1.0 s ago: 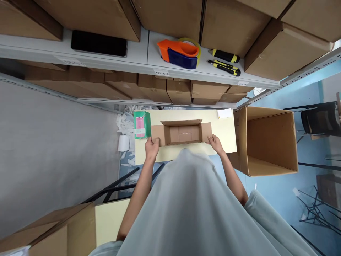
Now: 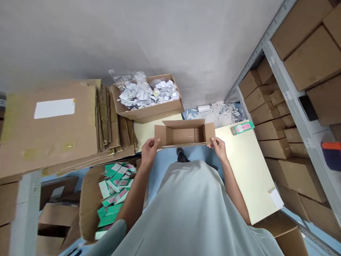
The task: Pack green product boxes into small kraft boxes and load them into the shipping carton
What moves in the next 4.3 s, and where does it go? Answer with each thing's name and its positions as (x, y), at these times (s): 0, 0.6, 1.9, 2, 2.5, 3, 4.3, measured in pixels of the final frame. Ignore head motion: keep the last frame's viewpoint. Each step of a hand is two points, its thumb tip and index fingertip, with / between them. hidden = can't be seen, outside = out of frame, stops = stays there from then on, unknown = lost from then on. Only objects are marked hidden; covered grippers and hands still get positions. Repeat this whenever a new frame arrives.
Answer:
small kraft box: (184, 134) (145, 122) (119, 114) (119, 114) (119, 114) (119, 114) (144, 122)
clear plastic wrap: (140, 80) (140, 80) (139, 105) (139, 107) (144, 115) (153, 119) (162, 125)
left hand: (160, 139)/(157, 140) (131, 131)/(127, 128) (111, 101)/(114, 96) (115, 104)/(115, 94) (139, 112)/(142, 104) (142, 119)/(149, 115) (129, 129)/(126, 121)
right hand: (211, 138)/(211, 143) (171, 116)/(178, 117) (150, 96)/(155, 96) (148, 96)/(154, 99) (139, 107)/(146, 112) (154, 118)/(150, 119) (172, 120)/(175, 118)

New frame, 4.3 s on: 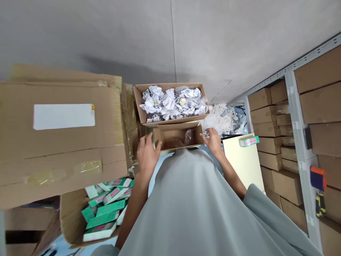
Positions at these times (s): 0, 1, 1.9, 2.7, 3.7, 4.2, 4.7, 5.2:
small kraft box: (179, 137) (181, 136) (181, 136) (181, 136) (176, 138) (180, 139) (223, 153) (250, 173)
clear plastic wrap: (186, 137) (186, 137) (186, 137) hidden hidden (189, 139) (230, 159) (255, 181)
clear plastic wrap: (186, 103) (193, 100) (196, 104) (185, 130) (172, 137) (174, 139) (217, 149) (246, 167)
left hand: (160, 141)/(155, 131) (188, 109)/(187, 97) unknown
right hand: (201, 134)/(203, 131) (206, 99)/(201, 96) (204, 110)/(201, 109) (191, 132)/(191, 124) (179, 139)/(179, 134) (205, 140)/(206, 139) (237, 169)/(235, 169) (258, 189)/(255, 189)

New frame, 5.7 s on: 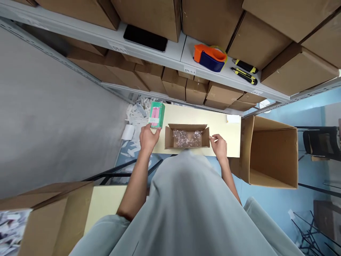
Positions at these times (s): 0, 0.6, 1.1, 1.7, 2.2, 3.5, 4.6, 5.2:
small kraft box: (187, 137) (185, 137) (186, 140) (186, 140) (189, 134) (75, 247) outside outside
green and pink product box: (156, 115) (158, 112) (184, 135) (189, 138) (192, 134) (82, 238) outside outside
left hand: (160, 129)/(153, 125) (161, 120)/(155, 118) (169, 140)/(175, 127) (174, 144)/(180, 136) (172, 139)/(173, 130) outside outside outside
right hand: (210, 136)/(211, 138) (205, 135)/(205, 138) (204, 141)/(200, 122) (201, 143)/(198, 135) (208, 140)/(209, 135) (106, 203)/(116, 202) outside outside

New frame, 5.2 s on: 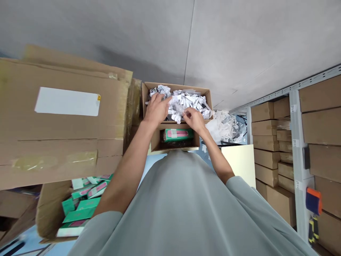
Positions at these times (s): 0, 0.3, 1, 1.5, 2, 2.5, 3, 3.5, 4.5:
small kraft box: (177, 137) (177, 137) (177, 137) (177, 137) (177, 137) (176, 138) (202, 152) (241, 186) (248, 195)
green and pink product box: (178, 134) (178, 134) (178, 134) (178, 134) (178, 134) (179, 139) (201, 152) (238, 185) (246, 193)
clear plastic wrap: (177, 107) (180, 107) (182, 108) (178, 133) (177, 136) (179, 138) (201, 153) (238, 185) (245, 193)
left hand: (168, 105)/(173, 97) (175, 109)/(174, 99) (169, 110)/(168, 103) (172, 131)/(168, 132) (163, 138)/(165, 133) (155, 145)/(153, 147) (182, 147)/(179, 149) (233, 172)/(229, 170) (236, 196)/(242, 189)
right hand: (183, 114)/(183, 115) (185, 112)/(185, 113) (195, 108)/(197, 113) (194, 133)/(198, 137) (193, 136)/(191, 134) (199, 139)/(198, 141) (218, 166)/(215, 167) (245, 204)/(242, 203) (236, 204)/(243, 198)

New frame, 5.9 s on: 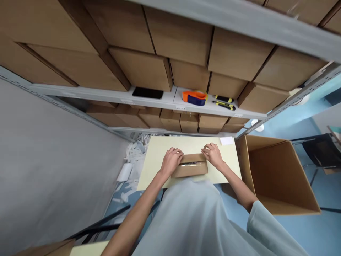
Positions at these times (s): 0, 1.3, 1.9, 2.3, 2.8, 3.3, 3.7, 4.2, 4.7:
orange and blue tape dispenser: (194, 98) (189, 139) (188, 155) (186, 169) (190, 169) (193, 169) (192, 169) (195, 168) (190, 162)
left hand: (182, 155)/(185, 157) (186, 155)/(185, 153) (165, 166)/(165, 156) (168, 178)/(171, 174) (166, 184)/(173, 181) (173, 180)/(175, 177) (176, 176)/(177, 177) (167, 169)/(166, 171) (169, 165)/(168, 167)
right hand: (203, 151)/(201, 152) (187, 150)/(188, 145) unknown

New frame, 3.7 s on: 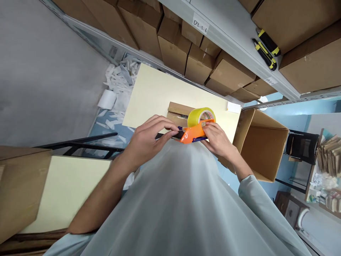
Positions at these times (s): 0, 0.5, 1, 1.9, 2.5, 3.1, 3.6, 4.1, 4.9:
orange and blue tape dispenser: (197, 127) (197, 127) (192, 117) (188, 118) (189, 117) (230, 127) (224, 128) (219, 129) (236, 28)
left hand: (178, 130)/(177, 132) (161, 116)/(159, 117) (163, 111)/(160, 113) (170, 115)/(167, 115) (173, 114)/(169, 114) (169, 114)/(166, 113) (168, 115)/(165, 112) unknown
right hand: (198, 138)/(196, 135) (201, 135)/(206, 133) (190, 119)/(200, 123) (183, 118)/(196, 122) (183, 118)/(196, 120) (224, 129)/(234, 132) (220, 131)/(227, 132) (215, 130)/(217, 132) (233, 48)/(232, 48)

